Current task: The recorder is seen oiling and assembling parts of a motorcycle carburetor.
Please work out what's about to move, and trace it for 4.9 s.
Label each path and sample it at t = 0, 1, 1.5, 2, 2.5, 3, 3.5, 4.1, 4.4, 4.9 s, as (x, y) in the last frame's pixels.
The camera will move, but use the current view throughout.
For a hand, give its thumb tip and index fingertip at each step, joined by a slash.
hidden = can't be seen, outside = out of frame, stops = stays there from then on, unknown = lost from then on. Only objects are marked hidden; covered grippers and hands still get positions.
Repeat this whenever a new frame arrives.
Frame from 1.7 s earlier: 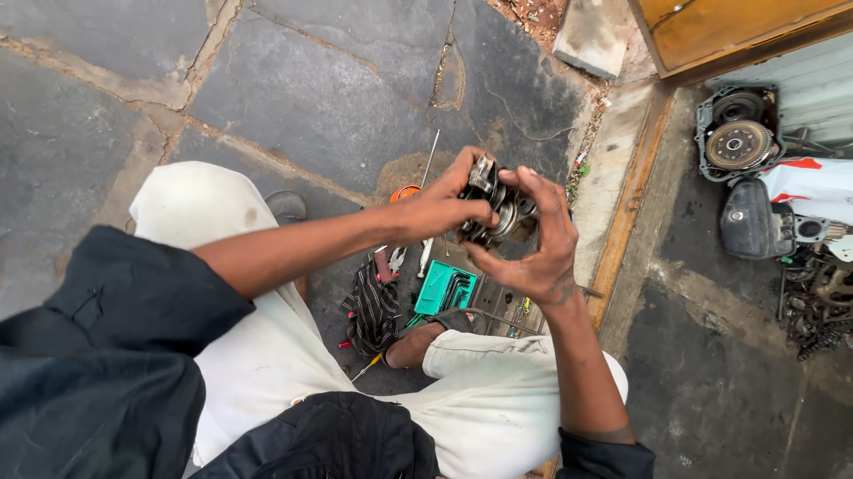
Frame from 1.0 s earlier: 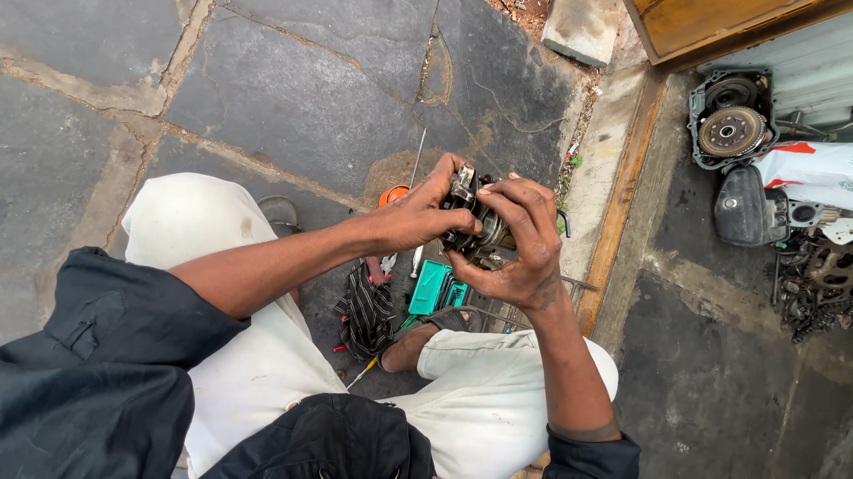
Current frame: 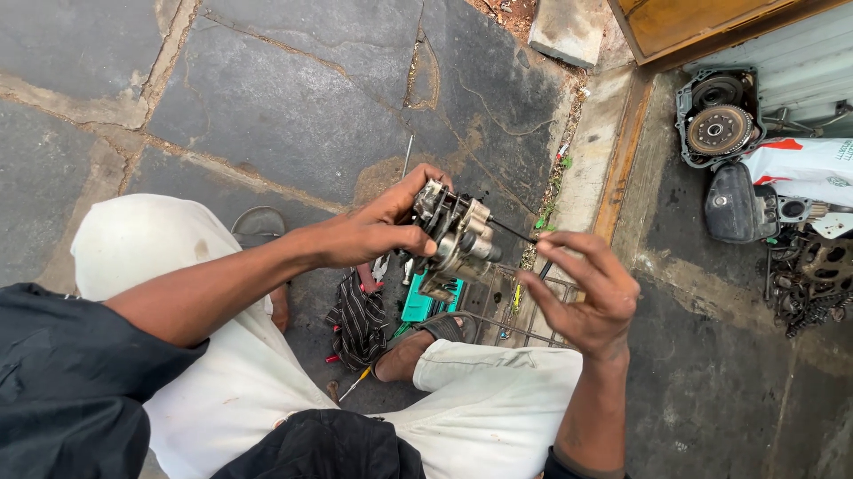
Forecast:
metal carburetor assembly: (453, 233) (448, 226) (445, 221) (444, 222) (446, 223) (446, 217) (446, 232) (450, 225) (446, 225) (448, 231)
right hand: (530, 271)/(546, 247) (539, 258)/(560, 223) (539, 262)/(542, 227) (541, 238)/(532, 232) (531, 255)/(533, 245) (525, 270)/(540, 241) (544, 236)/(536, 235) (539, 249)/(542, 239) (548, 251)/(534, 253) (545, 258)/(547, 243)

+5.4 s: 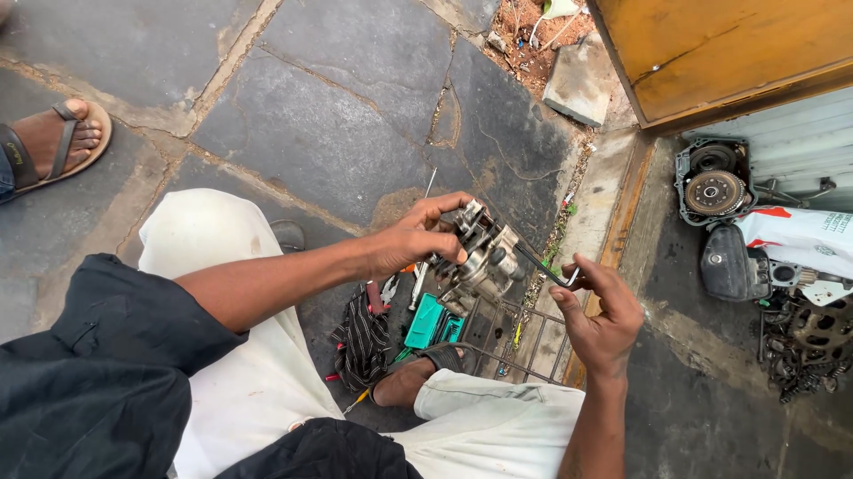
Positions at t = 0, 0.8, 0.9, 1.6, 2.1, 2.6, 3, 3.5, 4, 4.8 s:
left hand: (459, 258)/(487, 227) (454, 259)/(486, 213) (453, 251)/(482, 210) (462, 261)/(485, 223) (455, 263)/(487, 218) (462, 264)/(487, 221) (457, 264)/(487, 218) (462, 286)/(492, 238) (457, 238)/(484, 223) (460, 265)/(489, 226)
right hand: (556, 288)/(579, 254) (558, 289)/(544, 284) (543, 298)/(552, 268) (558, 275)/(572, 248) (543, 284)/(543, 270) (557, 281)/(531, 304) (563, 278)/(532, 285) (558, 273)/(533, 306) (529, 309)/(550, 267) (531, 314)/(558, 286)

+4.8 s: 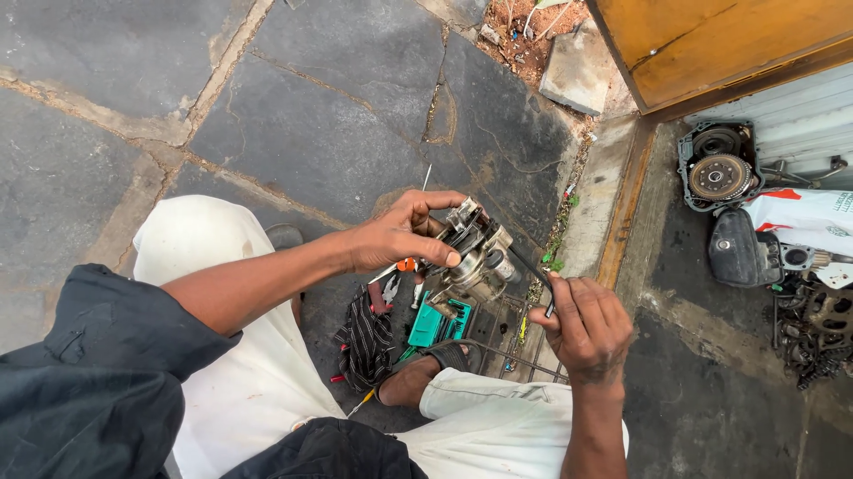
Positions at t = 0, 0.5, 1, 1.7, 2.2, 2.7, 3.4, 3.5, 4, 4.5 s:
metal carburetor assembly: (473, 253) (489, 256) (488, 265) (492, 248) (494, 253) (500, 258) (484, 265) (483, 267) (471, 262) (473, 274)
black L-shaped hex key: (533, 270) (546, 265) (543, 265) (550, 231) (558, 238) (565, 250) (555, 283) (550, 282) (536, 279) (539, 289)
left hand: (452, 258)/(482, 218) (474, 262)/(491, 217) (480, 285)/(495, 240) (476, 248)/(484, 233) (479, 261)/(493, 233) (490, 276)/(490, 216) (485, 295)/(495, 226) (484, 298)/(496, 231) (476, 314)/(491, 238) (472, 319)/(492, 258)
right hand: (528, 305)/(555, 276) (594, 272)/(553, 282) (593, 263)/(549, 266) (464, 305)/(529, 257) (467, 302)/(526, 275) (467, 306)/(520, 288) (594, 297)/(607, 271) (579, 300)/(577, 280) (569, 298)/(549, 278) (585, 294)/(549, 299)

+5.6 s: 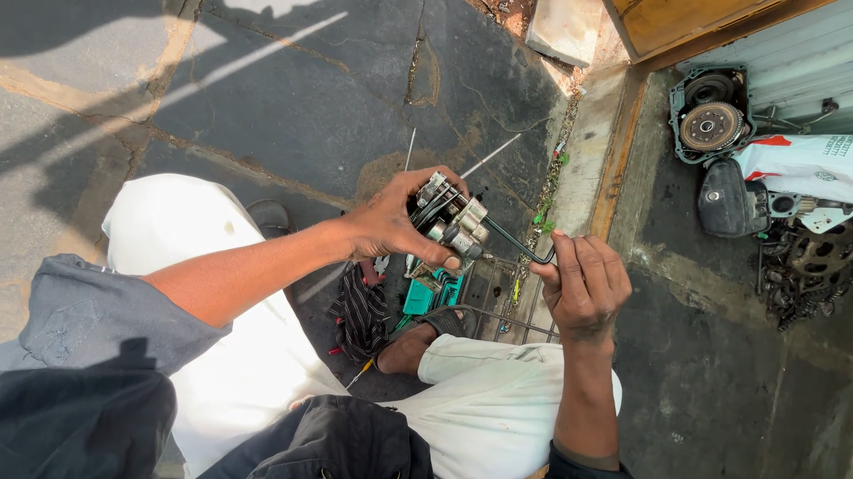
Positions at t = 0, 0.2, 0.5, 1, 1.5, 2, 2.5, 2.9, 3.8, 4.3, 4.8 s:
black L-shaped hex key: (517, 245) (516, 243) (509, 230) (515, 237) (514, 247) (514, 243) (514, 237) (511, 265) (502, 243) (509, 240) (511, 257)
left hand: (453, 267)/(468, 207) (453, 269)/(468, 208) (445, 261)/(464, 201) (452, 261)/(469, 204) (452, 276)/(473, 220) (447, 275)/(474, 215) (453, 262)/(465, 210) (442, 278)/(465, 226) (445, 270)/(464, 217) (453, 263)/(467, 214) (441, 282)/(469, 227)
right hand: (528, 259)/(554, 234) (531, 257)/(544, 244) (542, 250)/(516, 280) (509, 272)/(540, 241) (547, 249)/(520, 263) (524, 262)/(513, 269) (501, 283)/(535, 246) (531, 283)/(535, 270) (520, 266)/(503, 281) (498, 279)/(535, 242) (559, 253)/(524, 275)

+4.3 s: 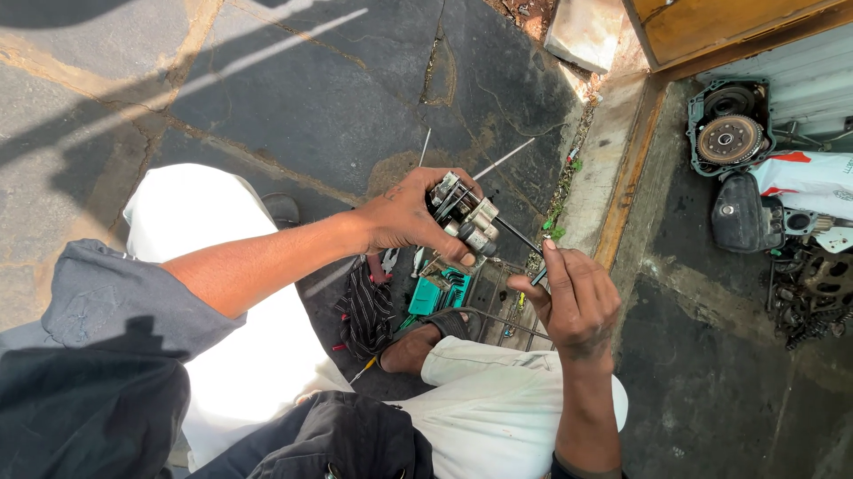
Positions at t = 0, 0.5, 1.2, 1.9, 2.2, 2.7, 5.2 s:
metal carburetor assembly: (462, 218) (463, 233) (469, 213) (460, 200) (462, 219) (459, 214) (475, 204)
black L-shaped hex key: (522, 239) (522, 257) (525, 226) (514, 216) (514, 239) (523, 237) (542, 219)
left hand: (465, 262)/(480, 212) (453, 280)/(482, 226) (465, 255)/(486, 202) (462, 242)/(477, 191) (455, 260)/(480, 210) (457, 256)/(478, 206) (479, 246)/(490, 195)
right hand: (510, 279)/(548, 242) (572, 254)/(535, 275) (538, 246)/(524, 249) (513, 251)/(536, 224) (544, 244)/(531, 245) (529, 243)/(555, 216) (386, 461)/(397, 454)

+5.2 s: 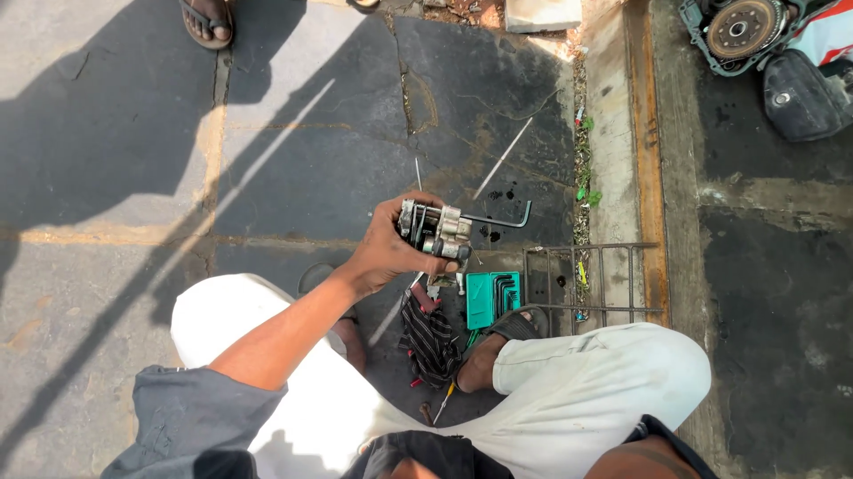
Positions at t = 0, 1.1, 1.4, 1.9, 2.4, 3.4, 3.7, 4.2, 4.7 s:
metal carburetor assembly: (435, 232) (428, 246) (427, 247) (427, 239) (435, 254) (440, 253) (446, 262) (441, 261) (433, 247)
black L-shaped hex key: (503, 222) (493, 240) (480, 240) (478, 230) (498, 251) (495, 248) (501, 252) (504, 249) (490, 240)
left hand: (450, 269)/(448, 217) (438, 288)/(445, 231) (439, 287)/(442, 232) (441, 277)/(442, 224) (439, 292)/(450, 241) (451, 293)/(456, 241) (451, 301)/(460, 241) (445, 303)/(461, 241) (455, 284)/(442, 230)
right hand: outside (505, 258)/(501, 236) (488, 272)/(496, 234) (484, 263)/(495, 224) (524, 251)/(500, 252) (498, 263)/(508, 241) (512, 257)/(518, 241) (520, 264)/(511, 245) (501, 261)/(502, 235)

